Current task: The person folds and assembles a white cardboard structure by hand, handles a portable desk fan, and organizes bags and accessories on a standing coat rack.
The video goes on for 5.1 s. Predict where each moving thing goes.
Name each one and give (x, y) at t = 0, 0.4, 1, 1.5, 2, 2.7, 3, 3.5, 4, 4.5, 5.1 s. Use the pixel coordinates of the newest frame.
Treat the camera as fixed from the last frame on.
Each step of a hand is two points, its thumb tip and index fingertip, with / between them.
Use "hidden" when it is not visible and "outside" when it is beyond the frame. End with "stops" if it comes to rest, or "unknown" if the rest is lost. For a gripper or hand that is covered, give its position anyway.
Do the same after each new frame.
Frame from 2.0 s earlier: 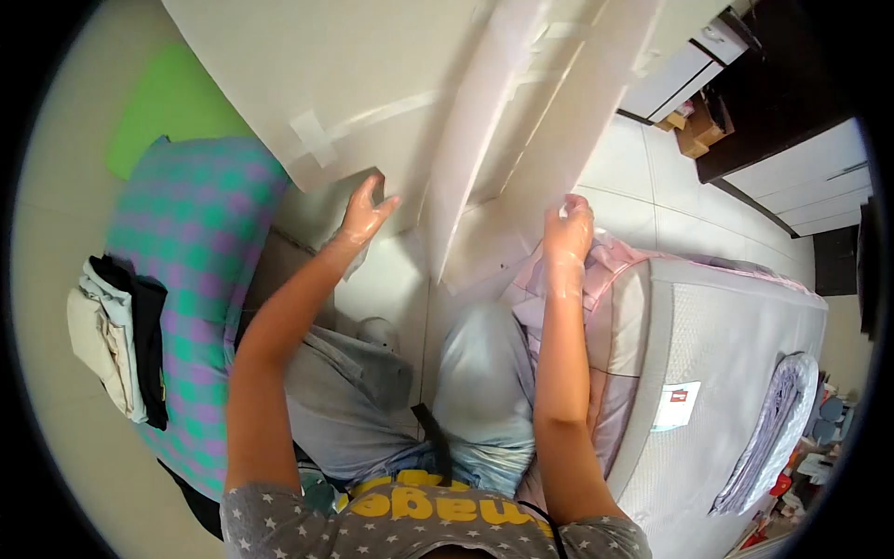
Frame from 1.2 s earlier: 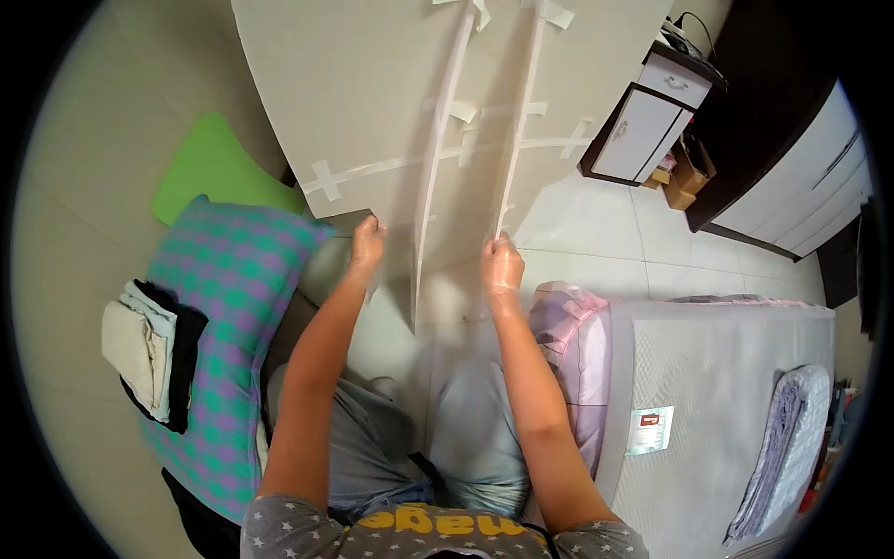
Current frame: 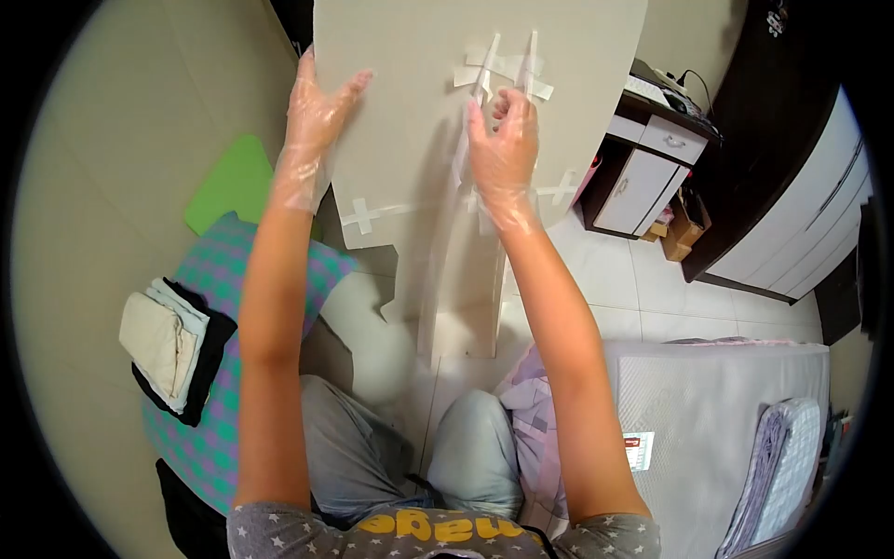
white cardboard standee: (468, 126) (464, 112) (466, 116) (489, 97) (533, 60) (512, 96) stops
left hand: (366, 71)/(329, 44) (356, 79)/(353, 62) (353, 81)/(349, 61) (366, 76)/(368, 66) (341, 87)/(349, 71) outside/(227, 558) unknown
right hand: (475, 107)/(499, 97) (467, 75)/(492, 106) (466, 82)/(488, 115) (498, 50)/(507, 103) (488, 82)/(507, 137) (614, 504)/(606, 477) outside unknown

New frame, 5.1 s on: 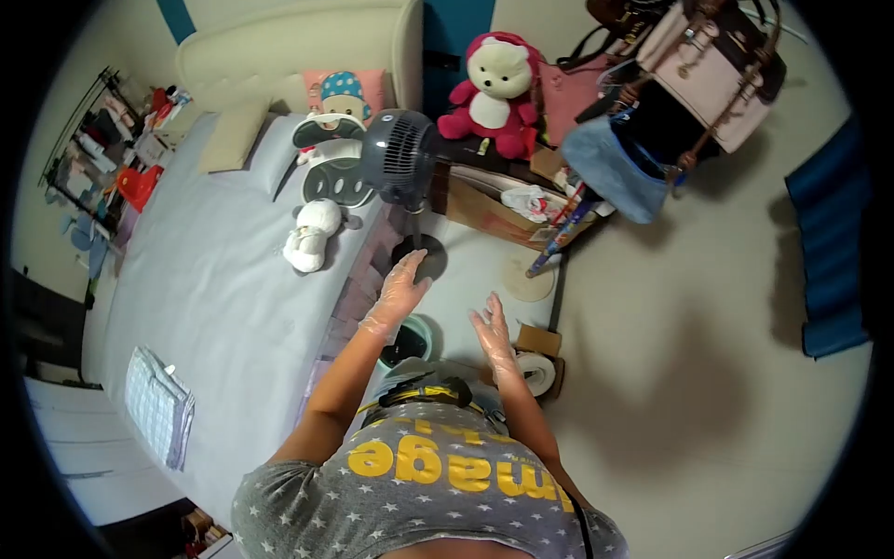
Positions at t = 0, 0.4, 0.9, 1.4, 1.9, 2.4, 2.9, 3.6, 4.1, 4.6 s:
left hand: (428, 281)/(423, 252) (382, 264)/(368, 235) (404, 176)/(390, 157) (357, 251)/(353, 249) (393, 172)/(385, 153) (416, 90)/(404, 82) (410, 98)/(402, 97) (404, 97)/(397, 93) (421, 73)/(416, 70) (358, 167)/(352, 165)
right hand: (471, 313)/(493, 295) (427, 279)/(442, 258) (440, 159)/(443, 142) (444, 164)/(443, 163) (417, 111)/(419, 101) (463, 77)/(462, 77) (444, 66)/(445, 72) (416, 95)/(421, 103) (406, 56)/(401, 52) (423, 87)/(420, 99)

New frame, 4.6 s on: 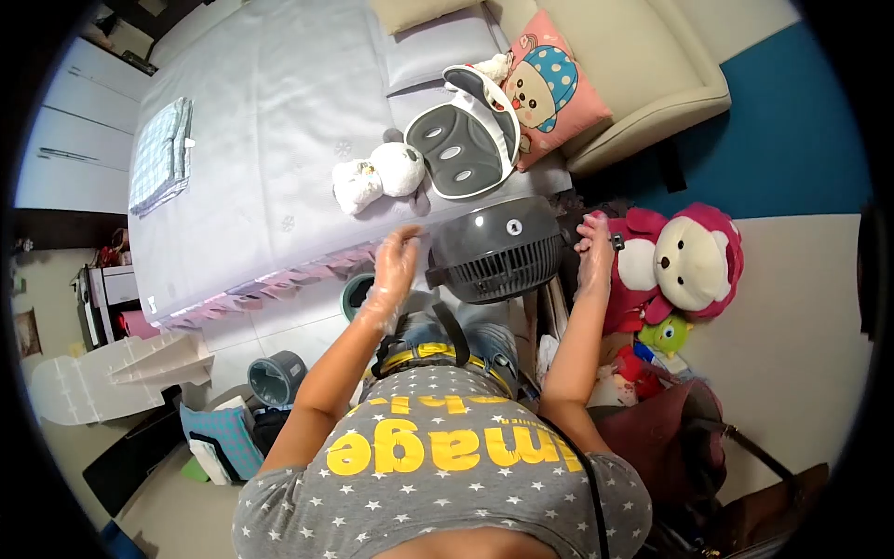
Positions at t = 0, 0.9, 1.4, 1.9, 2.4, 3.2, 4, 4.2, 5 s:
dark gray pedestal fan: (499, 252) (495, 250) (466, 254) (297, 376) (200, 454) (192, 410) (199, 374) (192, 373) (179, 368)
left hand: (415, 243)/(417, 227) (431, 258)/(439, 256) (383, 290)/(394, 283) (276, 418)/(280, 409) (228, 494)/(228, 491) (216, 459)/(217, 453) (221, 423)/(221, 417) (209, 420)/(209, 412) (187, 439)/(182, 434)
right hand: (604, 218)/(587, 218) (564, 225)/(550, 222) (563, 219)/(539, 217) (337, 302)/(316, 304) (172, 404)/(173, 404) (164, 352)/(170, 358) (172, 322)/(179, 326) (165, 323)/(171, 317) (171, 469)/(160, 475)

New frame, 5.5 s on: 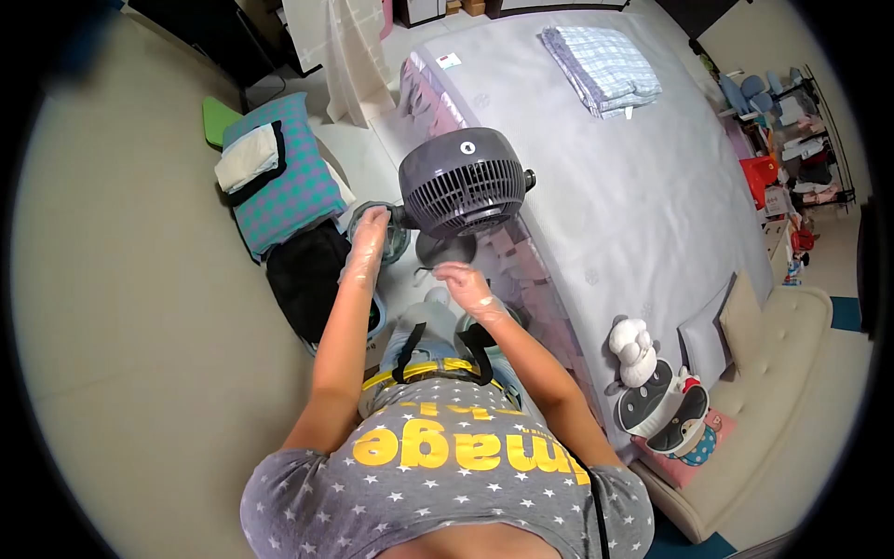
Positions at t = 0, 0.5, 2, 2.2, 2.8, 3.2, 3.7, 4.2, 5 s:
left hand: (387, 209)/(388, 208) (354, 211)/(363, 209) (507, 323)/(514, 319) (570, 372)/(570, 367) (526, 473)/(528, 466) (504, 485)/(502, 479) (514, 527)/(510, 519) outside outside
right hand: (446, 281)/(436, 275) (389, 201)/(384, 193) (515, 323)/(508, 321) (555, 379)/(545, 377) (488, 474)/(489, 474) (436, 482)/(438, 478) (442, 517)/(443, 511) (459, 533)/(456, 535) outside

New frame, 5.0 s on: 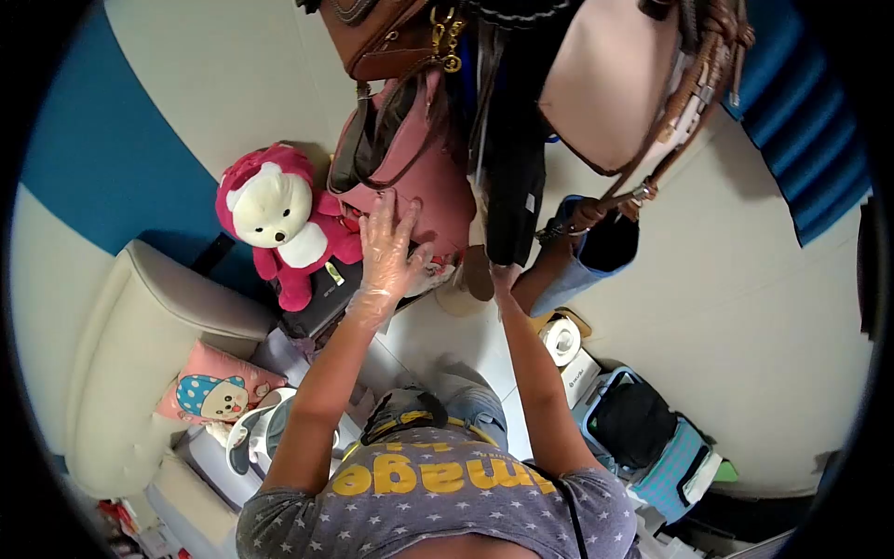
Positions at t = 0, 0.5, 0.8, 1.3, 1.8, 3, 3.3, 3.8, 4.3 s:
coat rack with hanging bags: (517, 140) (501, 106) (508, 89) (519, 81) (535, 110) (582, 187) (568, 208) (555, 229) (566, 230)
left hand: (425, 248)/(417, 203) (436, 228)/(413, 191) (546, 193)/(533, 132) (542, 71)/(505, 49) (563, 71)/(543, 58) (436, 297)/(468, 276) (363, 293)/(369, 303) (349, 276)/(354, 261) (357, 280)/(362, 267)
right hand: (492, 260)/(506, 242) (528, 252)/(528, 236) (534, 239)/(531, 223) (548, 237)/(540, 223) (565, 250)/(557, 236) (558, 307)/(548, 289) (525, 341)/(524, 324) (510, 346)/(509, 328) (509, 345)/(511, 328)

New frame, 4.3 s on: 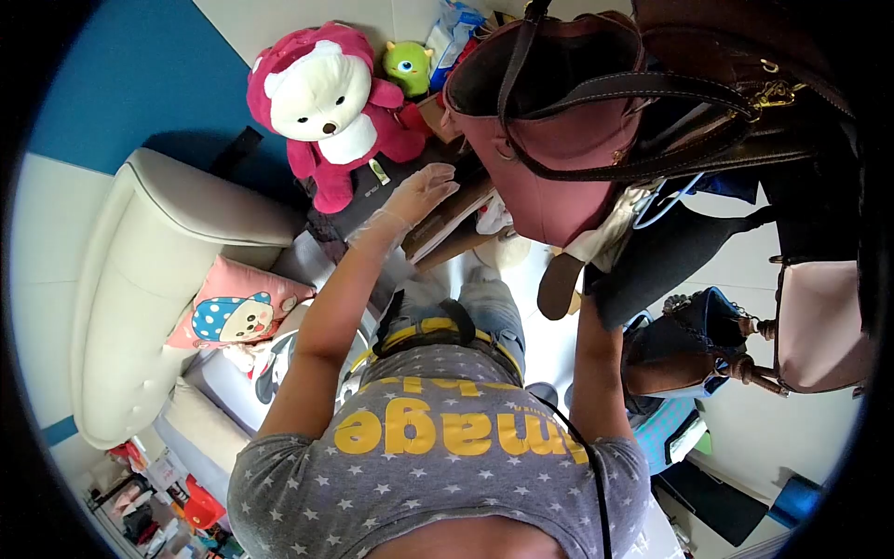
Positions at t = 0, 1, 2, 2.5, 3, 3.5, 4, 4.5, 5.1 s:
coat rack with hanging bags: (677, 182) (671, 198) (669, 205) (694, 240) (687, 246) (685, 253) (676, 247) (668, 230) (702, 167)
flattened brown cardboard sheets: (450, 228) (450, 228) (450, 228) (449, 214) (426, 192) (420, 208) (415, 211) (404, 220) hidden
left hand: (447, 186)/(451, 172) (455, 198)/(457, 185) (417, 236)/(408, 224) (428, 256)/(437, 237) (402, 210)/(407, 189) (378, 224)/(376, 209) (373, 240)/(368, 217) (422, 235)/(411, 213) (675, 292)/(718, 252)
right hand: (607, 282)/(605, 263) (595, 298)/(600, 279) (521, 256)/(534, 249) (506, 250)/(520, 247) (553, 225)/(571, 221) (552, 225)/(568, 224) (554, 228)/(567, 224) (577, 260)/(590, 254) (597, 285)/(600, 270)

